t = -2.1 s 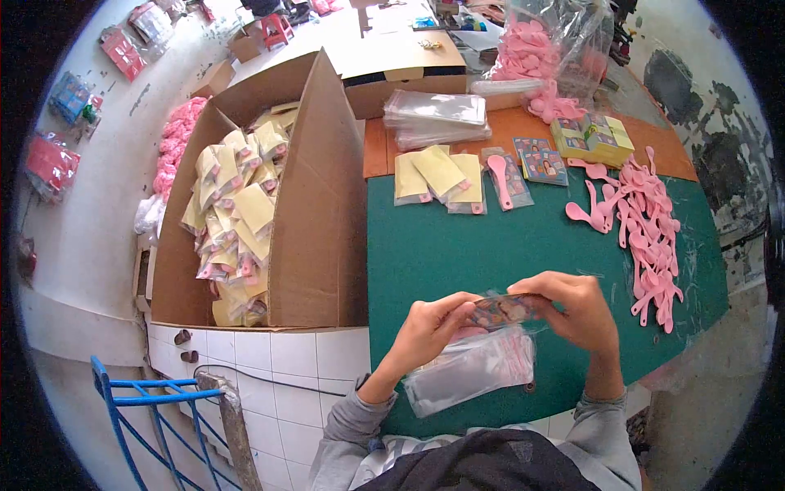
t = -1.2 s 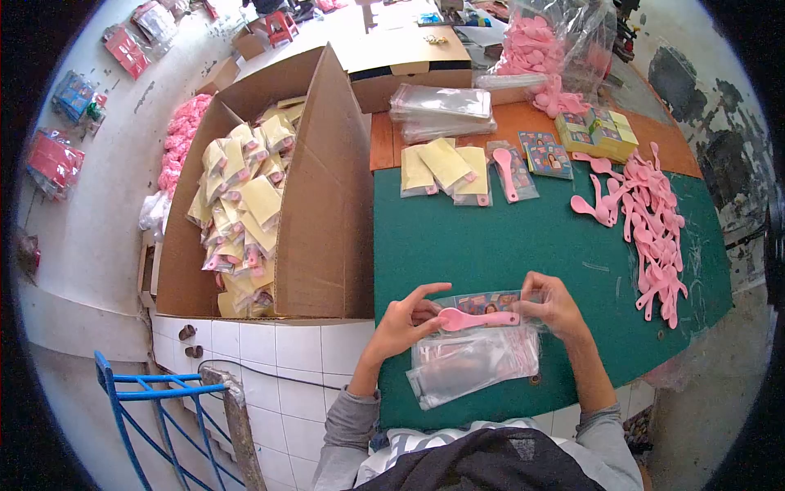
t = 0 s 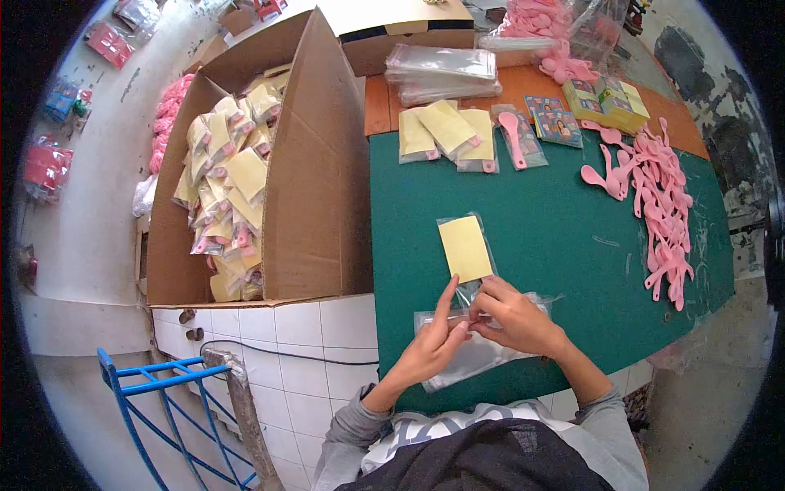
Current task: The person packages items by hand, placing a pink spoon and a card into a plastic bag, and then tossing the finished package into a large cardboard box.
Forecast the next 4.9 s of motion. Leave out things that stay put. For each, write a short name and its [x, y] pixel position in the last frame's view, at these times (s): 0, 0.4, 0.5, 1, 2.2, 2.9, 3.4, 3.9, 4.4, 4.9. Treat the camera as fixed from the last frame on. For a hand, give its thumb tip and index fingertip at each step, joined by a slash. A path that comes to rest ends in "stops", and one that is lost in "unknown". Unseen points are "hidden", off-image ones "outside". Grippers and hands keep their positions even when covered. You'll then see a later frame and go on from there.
clear bag packed with pink spoon and card: [466, 255] [474, 267] [488, 279] [491, 299] [478, 288] [477, 291] [467, 162] stops
pink plastic spoon: [599, 180] [599, 180] [599, 180] [599, 180] [599, 180] [599, 180] [594, 178] [590, 213] [541, 286] [532, 284]
clear plastic bag: hidden hidden hidden hidden hidden hidden [484, 344] [495, 334] [521, 297] [518, 295]
left hand: [461, 322]/[450, 276] [469, 307]/[473, 268] [472, 304]/[477, 267] [497, 350]/[515, 337] [467, 332]/[466, 325] [465, 324]/[457, 307] [467, 232]/[458, 200] [501, 313]/[499, 299] [490, 303]/[489, 288] [494, 311]/[489, 286]
right hand: [476, 328]/[480, 315] [493, 347]/[497, 338] [523, 356]/[528, 344] [529, 365]/[533, 352] [503, 329]/[507, 324] [502, 315]/[505, 300] [592, 193]/[593, 167] [604, 222]/[605, 213] [569, 276]/[566, 269] [563, 277]/[568, 271]

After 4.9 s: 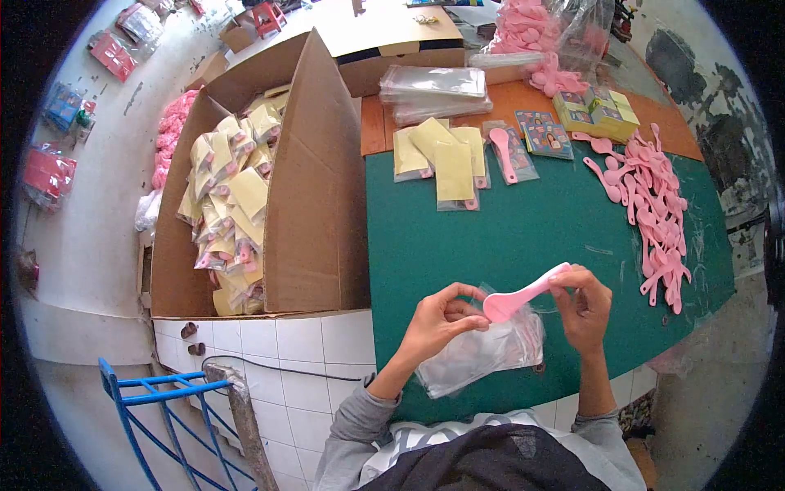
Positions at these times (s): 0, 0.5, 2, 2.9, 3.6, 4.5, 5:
pink plastic spoon: [524, 295] [517, 295] [485, 299] [488, 259] [482, 260] hidden hidden
clear plastic bag: [505, 304] [515, 295] [510, 294] [497, 266] [483, 253] [483, 257] [480, 278]
picture card with yellow back: hidden [548, 133] [519, 268] [505, 244] [486, 232] [486, 239] [479, 263]
left hand: [485, 321]/[481, 297] [487, 294]/[495, 281] [489, 261]/[493, 252] [460, 258]/[443, 218] [462, 277]/[446, 247] [435, 260]/[466, 279] [460, 276]/[466, 293]
right hand: [551, 286]/[555, 280] [536, 288]/[555, 254] [541, 258]/[546, 243] [527, 248]/[539, 250] [492, 300]/[491, 275] [465, 290]/[470, 282] [463, 334]/[465, 327]

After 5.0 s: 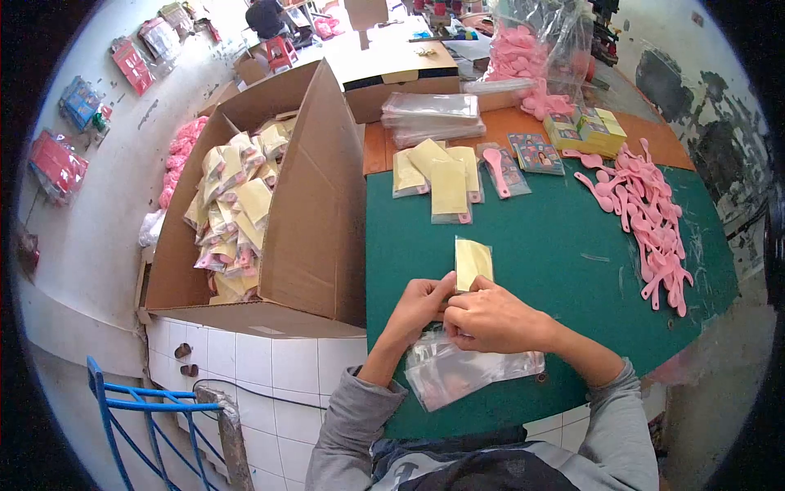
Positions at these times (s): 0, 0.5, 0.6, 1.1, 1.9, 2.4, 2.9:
pink plastic spoon: hidden [468, 274] [471, 277] [480, 276] [478, 276] [476, 277] [480, 216]
clear plastic bag: [473, 270] [453, 266] [459, 269] [466, 266] [456, 254] [454, 256] [458, 193]
picture card with yellow back: [473, 263] [452, 250] [456, 251] [459, 249] [454, 250] [453, 252] [455, 189]
left hand: [455, 280]/[462, 299] [442, 271]/[451, 278] [443, 275]/[447, 274] [451, 279]/[460, 279] [454, 290]/[448, 289] [450, 286]/[436, 275] [449, 230]/[439, 195]
right hand: [458, 336]/[461, 329] [492, 337]/[494, 326] [554, 302]/[553, 286] [528, 279]/[522, 229] [485, 272]/[486, 275] [483, 267]/[488, 263] [554, 196]/[562, 177]

